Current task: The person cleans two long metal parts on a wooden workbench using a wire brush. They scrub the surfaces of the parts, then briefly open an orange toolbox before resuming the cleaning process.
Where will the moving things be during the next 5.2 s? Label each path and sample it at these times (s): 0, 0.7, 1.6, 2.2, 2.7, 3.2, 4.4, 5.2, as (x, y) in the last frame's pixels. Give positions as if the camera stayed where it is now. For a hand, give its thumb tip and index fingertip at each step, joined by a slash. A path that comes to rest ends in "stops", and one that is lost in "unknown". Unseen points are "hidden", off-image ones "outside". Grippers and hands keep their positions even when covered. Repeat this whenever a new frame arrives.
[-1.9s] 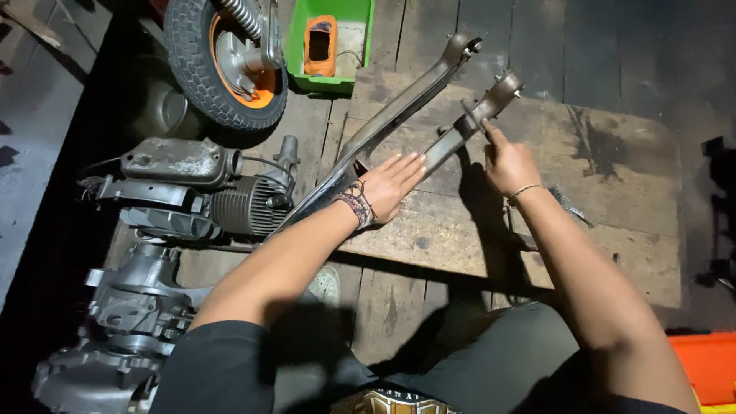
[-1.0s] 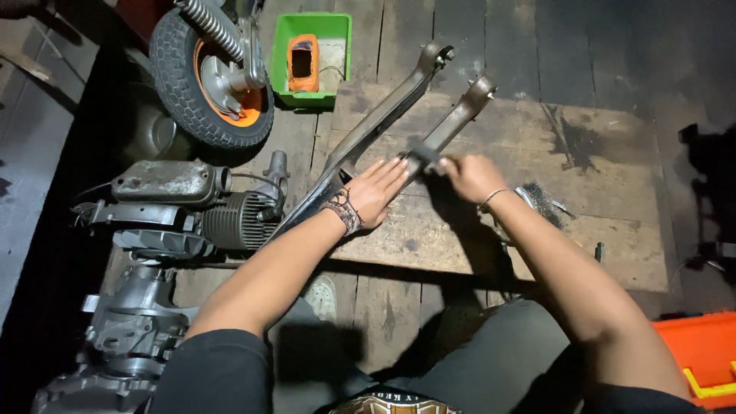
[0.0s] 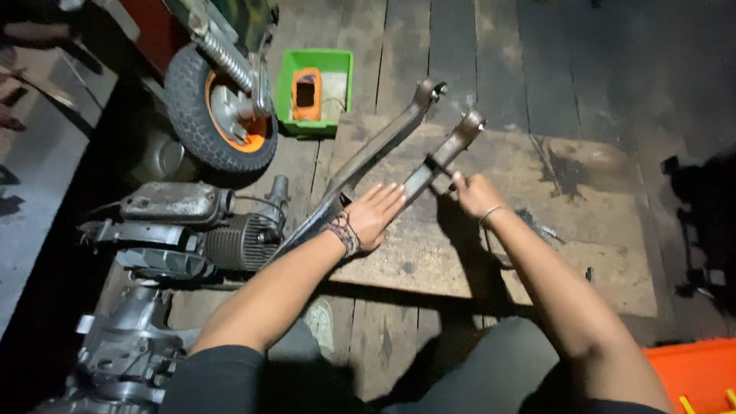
small dark wire brush: (439, 169) (447, 163) (455, 164) (420, 189) (443, 166) (431, 178) (434, 177) (451, 161)
right hand: (452, 177)/(459, 197) (458, 189)/(460, 173) (467, 187)/(467, 171) (433, 205)/(430, 195) (454, 193)/(455, 177) (440, 203)/(442, 188) (445, 199)/(444, 187) (458, 188)/(460, 173)

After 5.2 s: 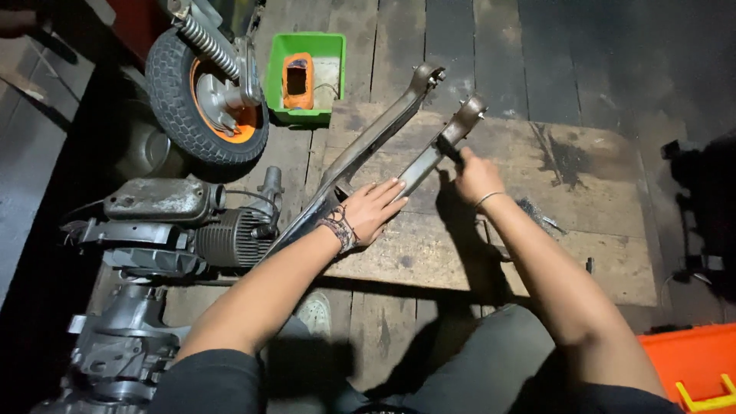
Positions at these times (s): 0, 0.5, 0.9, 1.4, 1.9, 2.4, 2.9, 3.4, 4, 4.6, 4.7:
small dark wire brush: (450, 151) (428, 167) (485, 136) (441, 156) (446, 156) (439, 160) (424, 175) (422, 177) (432, 166) (443, 158) (440, 162)
right hand: (456, 178)/(459, 163) (442, 187)/(440, 181) (487, 157)/(493, 154) (453, 170)/(447, 160) (455, 173)/(453, 169) (457, 185)/(459, 178) (435, 191)/(439, 191) (430, 193)/(429, 188) (440, 184)/(442, 180) (450, 183)/(454, 180) (446, 183)/(451, 185)

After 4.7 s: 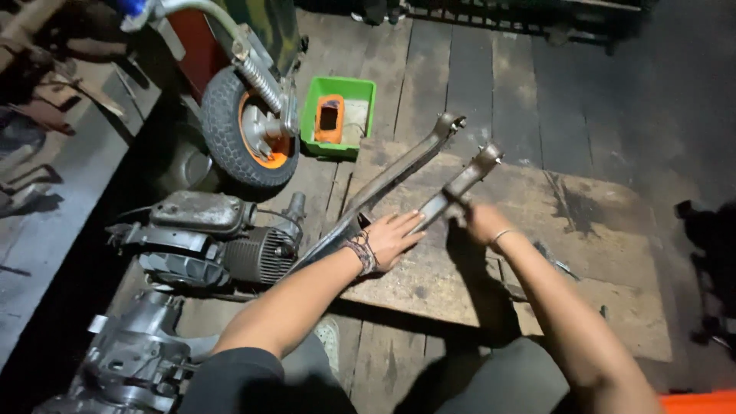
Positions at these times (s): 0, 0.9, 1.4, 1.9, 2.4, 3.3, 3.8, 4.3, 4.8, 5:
small dark wire brush: (457, 199) (435, 212) (467, 193) (446, 205) (436, 217) (474, 189) (457, 200) (439, 213) (475, 172) (459, 189)
right hand: (462, 219)/(467, 222) (438, 224)/(445, 228) (467, 211)/(479, 223) (447, 219)/(455, 226) (437, 232)/(444, 238) (470, 205)/(486, 215) (458, 216)/(465, 220) (439, 231)/(451, 234) (480, 191)/(492, 179) (467, 208)/(467, 197)

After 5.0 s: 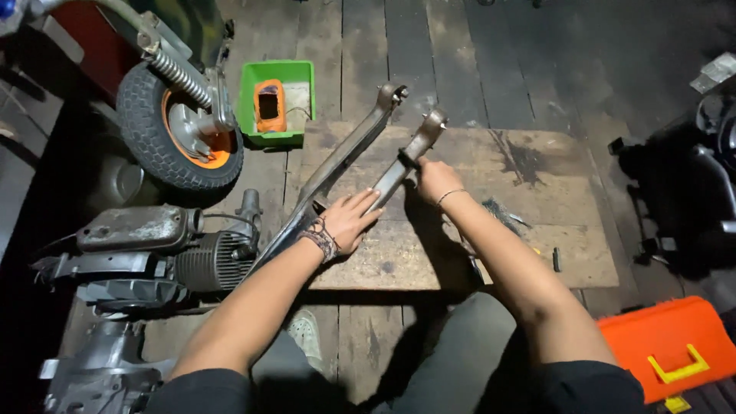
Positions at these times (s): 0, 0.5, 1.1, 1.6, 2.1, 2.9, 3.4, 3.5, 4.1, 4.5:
small dark wire brush: (409, 161) (404, 176) (410, 147) (415, 154) (486, 208) outside outside outside outside outside
left hand: (360, 236)/(380, 211) (360, 232)/(377, 201) (381, 197)/(379, 158) (376, 198)/(371, 157) (414, 232)/(421, 189) (594, 413)/(628, 365) outside outside outside outside
right hand: (419, 179)/(418, 168) (415, 188)/(418, 182) (419, 160)/(421, 146) (420, 163)/(420, 156) (490, 225)/(497, 212) outside outside outside outside outside

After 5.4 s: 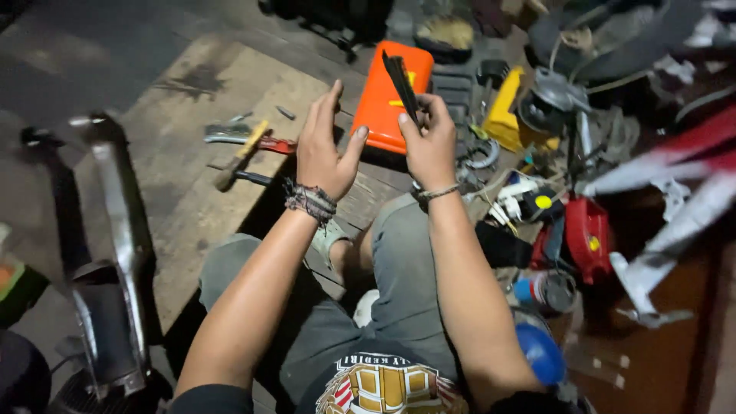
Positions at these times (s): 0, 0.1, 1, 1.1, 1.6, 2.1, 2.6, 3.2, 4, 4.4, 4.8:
small dark wire brush: (401, 86) (378, 85) (291, 111) (301, 101) (404, 74) (467, 57) (500, 75) (462, 72) (434, 76) (468, 90) (449, 82)
left hand: (363, 127)/(340, 80) (337, 130)/(307, 83) (281, 120)/(255, 90) (283, 114)/(256, 84) (309, 47)/(299, 34) (369, 99)/(360, 81) (399, 115)/(393, 92) (395, 126)/(393, 100) (376, 131)/(371, 101) (392, 138)/(388, 108) (403, 140)/(402, 110)
right hand: (403, 115)/(411, 99) (384, 111)/(389, 97) (312, 144)/(310, 121) (320, 137)/(320, 116) (361, 46)/(364, 37) (466, 67)/(469, 54) (500, 88)/(507, 79) (464, 84)/(469, 75) (441, 86)/(442, 72) (472, 99)/(478, 88) (458, 96)/(464, 83)

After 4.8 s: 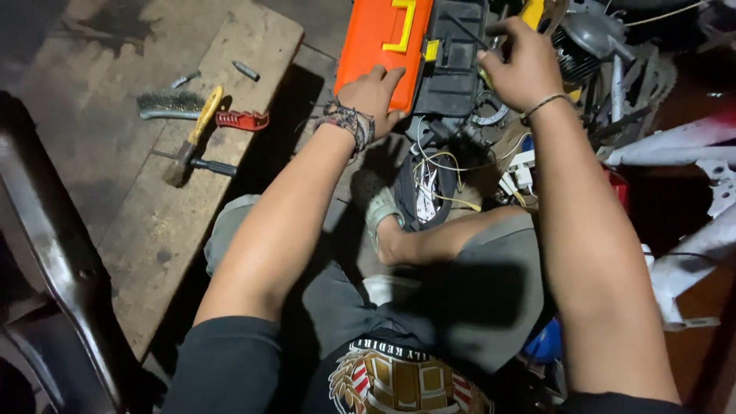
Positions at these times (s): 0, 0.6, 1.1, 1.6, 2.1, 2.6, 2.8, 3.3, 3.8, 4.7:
small dark wire brush: (469, 32) (469, 34) (422, 23) (349, 43) (223, 52) (108, 66) (55, 92) (39, 160) (51, 207) (4, 196)
forked metal swingarm with two long arms: (46, 282) (46, 282) (46, 282) (46, 282) (46, 282) (46, 282) (46, 282) (39, 271) (36, 262) (36, 260)
left hand: (403, 111)/(402, 69) (398, 113)/(395, 68) (377, 113)/(371, 67) (308, 119)/(285, 63) (208, 90)/(172, 63) (120, 111)/(86, 106) (84, 148)/(56, 143) (43, 327)/outside (73, 308)/outside (47, 310)/outside
right hand: (480, 53)/(489, 33) (481, 52)/(490, 32) (438, 43)/(448, 16) (350, 53)/(352, 27) (249, 69)/(240, 46) (141, 78)/(121, 55) (97, 105)/(84, 74) (77, 147)/(63, 143) (75, 198)/(61, 192) (37, 189)/(18, 169)

